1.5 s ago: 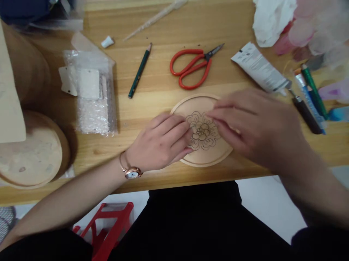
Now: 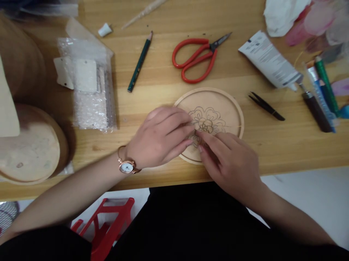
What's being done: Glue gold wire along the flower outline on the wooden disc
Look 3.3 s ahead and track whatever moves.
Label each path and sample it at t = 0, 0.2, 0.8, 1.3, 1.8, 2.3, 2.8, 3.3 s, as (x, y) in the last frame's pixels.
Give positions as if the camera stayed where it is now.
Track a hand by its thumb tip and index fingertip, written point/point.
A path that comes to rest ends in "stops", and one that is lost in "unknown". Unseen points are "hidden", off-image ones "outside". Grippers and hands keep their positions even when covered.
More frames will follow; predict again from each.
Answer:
left hand: (190, 141)/(196, 131) (192, 143)/(197, 128) (194, 147)/(196, 128) (195, 150)/(189, 136) (196, 151)/(194, 128) (195, 150)/(196, 129) (195, 154)/(196, 128) (197, 154)/(195, 128)
right hand: (201, 145)/(197, 133) (201, 145)/(197, 133) (234, 100)/(231, 98) (208, 73)/(202, 72) (208, 126)/(194, 118) (212, 128)/(194, 116) (201, 132)/(193, 117) (202, 127)/(192, 113)

